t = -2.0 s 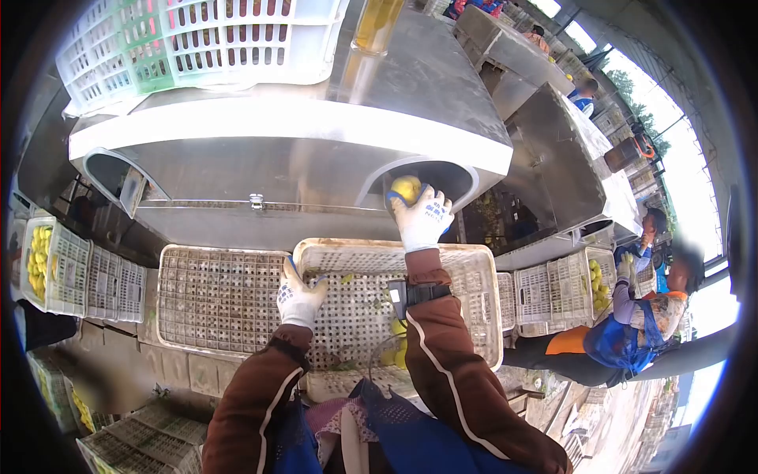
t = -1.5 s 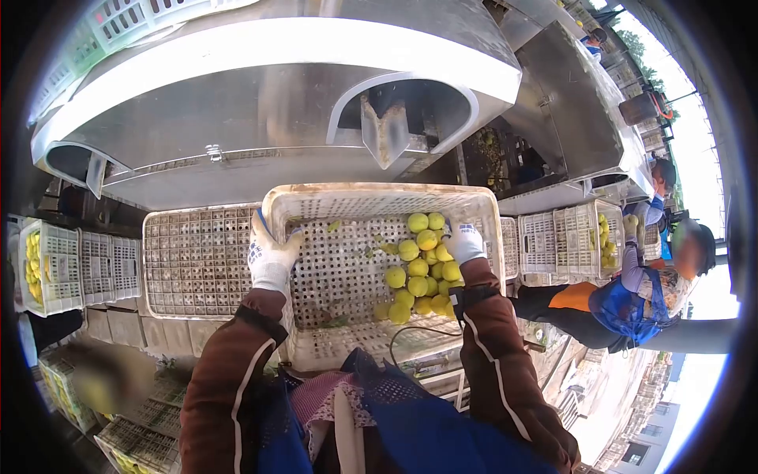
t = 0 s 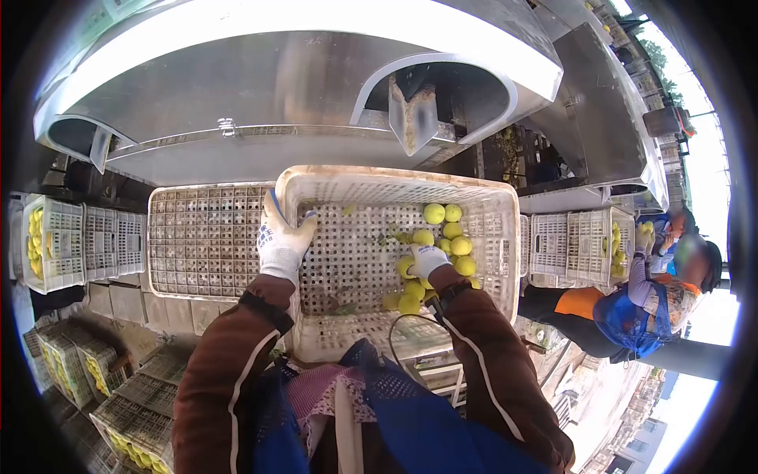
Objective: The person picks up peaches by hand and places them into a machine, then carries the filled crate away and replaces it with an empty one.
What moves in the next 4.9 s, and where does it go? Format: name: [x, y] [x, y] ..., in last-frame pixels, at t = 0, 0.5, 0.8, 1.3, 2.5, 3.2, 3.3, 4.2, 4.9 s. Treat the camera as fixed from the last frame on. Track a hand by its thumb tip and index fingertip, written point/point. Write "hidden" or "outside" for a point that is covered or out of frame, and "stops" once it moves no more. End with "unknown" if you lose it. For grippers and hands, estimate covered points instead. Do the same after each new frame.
yellow-green peach: [407, 267] [415, 196] [416, 126] [436, 70] hidden hidden hidden hidden hidden
yellow-green peach: hidden hidden hidden hidden hidden [431, 212] [425, 218] [418, 114] hidden
right hand: [412, 267]/[416, 252] [417, 217]/[423, 171] [407, 149]/[442, 105] [421, 131]/[461, 90] [406, 94]/[455, 85] [423, 221]/[442, 202] [419, 228]/[435, 208] [403, 123]/[449, 105] [443, 218]/[464, 211]

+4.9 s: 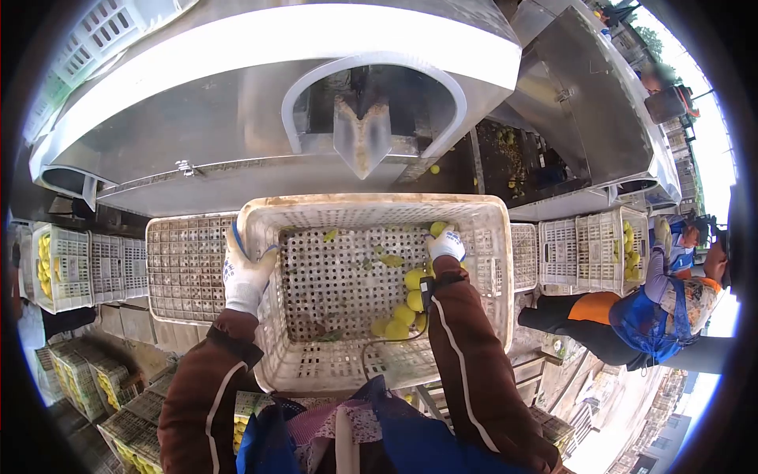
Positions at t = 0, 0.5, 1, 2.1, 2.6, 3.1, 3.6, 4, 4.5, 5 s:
white plastic crate: [374, 287] [372, 295] [365, 297] [363, 298] [371, 294] [368, 299] stops
yellow-green peach: [439, 230] [411, 245] [347, 155] [359, 89] hidden hidden hidden hidden hidden hidden
yellow-green peach: hidden hidden hidden hidden hidden [373, 160] [349, 142] [365, 128] hidden hidden
yellow-green peach: hidden hidden hidden hidden hidden hidden hidden hidden [359, 357] [374, 329]
right hand: [430, 237]/[453, 228] [409, 265]/[425, 229] [358, 181]/[369, 127] [352, 121]/[401, 81] [448, 264]/[447, 252] [370, 190]/[399, 135] [341, 157]/[364, 121] [349, 148]/[394, 115] [366, 161]/[402, 106] [394, 334]/[385, 324]

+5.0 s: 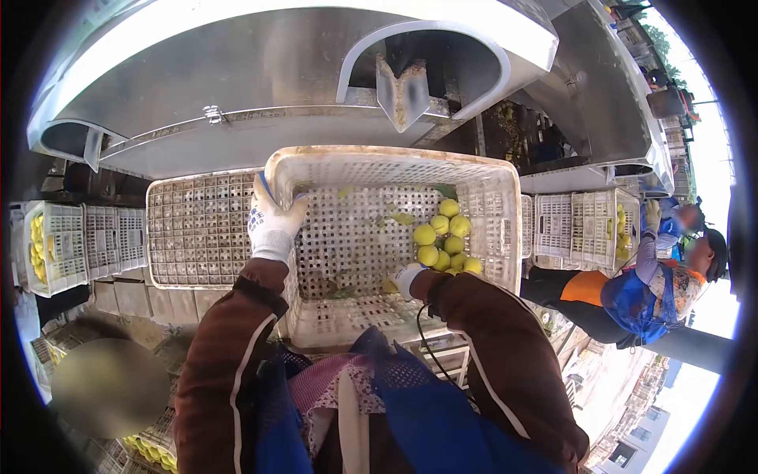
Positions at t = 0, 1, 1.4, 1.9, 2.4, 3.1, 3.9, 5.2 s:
yellow-green peach: [391, 284] [388, 84] [385, 69] [380, 68] hidden hidden hidden hidden
yellow-green peach: hidden hidden hidden hidden hidden [415, 269] [398, 93] hidden
yellow-green peach: hidden hidden hidden hidden [387, 275] [387, 275] [387, 275] [338, 257]
right hand: [407, 291]/[397, 281] [389, 109]/[438, 78] [397, 108]/[437, 74] [393, 106]/[437, 75] [414, 215]/[414, 189] [406, 261]/[417, 245] [387, 120]/[425, 79] [345, 275]/[329, 264]

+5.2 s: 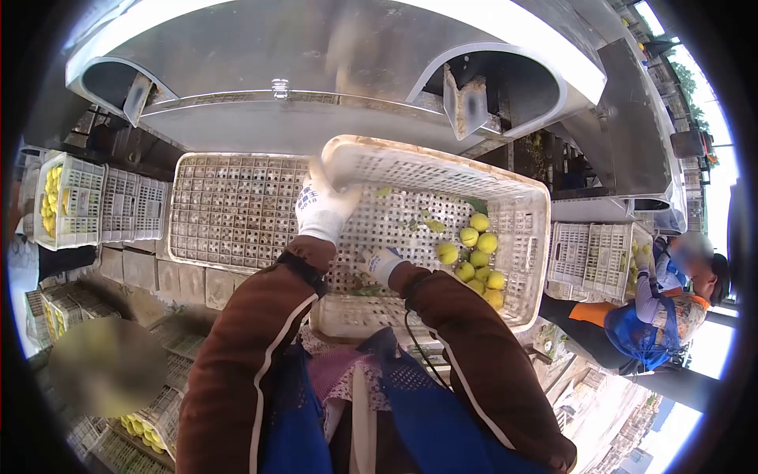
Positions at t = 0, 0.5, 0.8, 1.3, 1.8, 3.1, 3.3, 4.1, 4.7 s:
white plastic crate: [426, 239] [438, 251] [436, 249] [430, 248] [436, 243] [437, 243] stops
yellow-green peach: [367, 255] [474, 116] [467, 102] hidden hidden hidden hidden hidden hidden
yellow-green peach: [423, 296] [423, 296] [423, 296] [423, 296] [422, 238] [497, 59] hidden hidden hidden
yellow-green peach: hidden hidden hidden hidden hidden hidden hidden [468, 254] [464, 273]
right hand: [374, 273]/[359, 260] [459, 125]/[499, 103] [458, 116]/[492, 101] [423, 283]/[432, 263] [421, 250]/[431, 220] [479, 96]/[515, 72] [477, 209]/[486, 178] [462, 271]/[479, 234] [452, 286]/[482, 253]

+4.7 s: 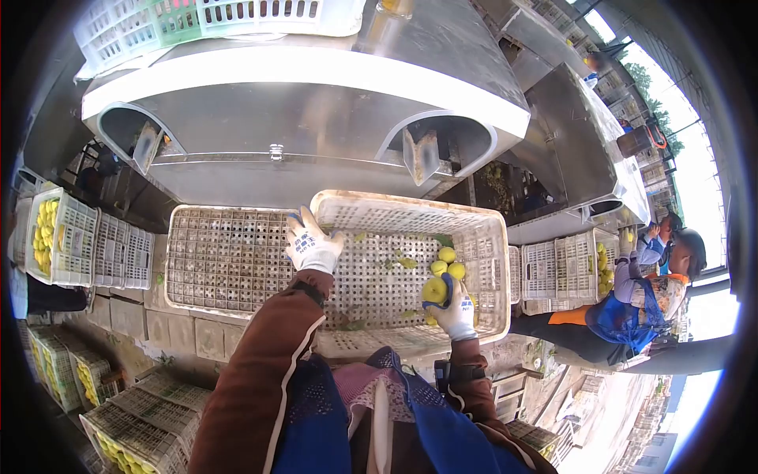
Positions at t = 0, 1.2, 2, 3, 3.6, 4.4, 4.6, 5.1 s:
yellow-green peach: [435, 290] [446, 117] hidden hidden hidden hidden hidden hidden
yellow-green peach: hidden hidden hidden [446, 262] [440, 227] [425, 158] [430, 132] hidden
right hand: [427, 305]/[448, 274] [440, 169]/[466, 142] [430, 265]/[438, 239] [452, 249]/[458, 237] [425, 270]/[437, 248] [417, 171]/[448, 152] [419, 144]/[451, 125] [416, 309]/[411, 292]

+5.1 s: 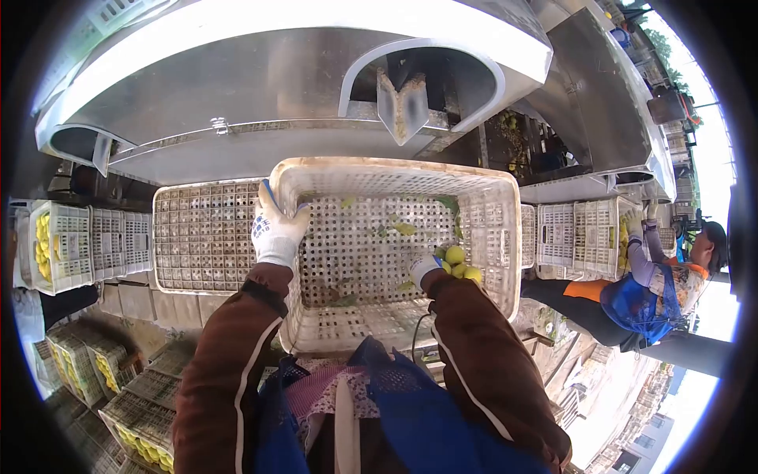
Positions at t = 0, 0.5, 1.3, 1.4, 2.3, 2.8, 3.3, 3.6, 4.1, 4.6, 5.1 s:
yellow-green peach: hidden hidden [440, 272] [438, 256] [403, 102] [421, 56] hidden hidden hidden hidden hidden
yellow peach: hidden hidden hidden hidden hidden [394, 231] [362, 208] [342, 219] [341, 226] [401, 102] [404, 105]
right hand: [414, 281]/[410, 261] [381, 148]/[430, 107] [425, 239]/[423, 208] [438, 269]/[437, 258] [391, 117]/[435, 88] [412, 114]/[451, 75] [357, 207]/[374, 199] [372, 232]/[384, 203] [337, 242]/[350, 205] [405, 121]/[437, 93] [399, 126]/[438, 91]

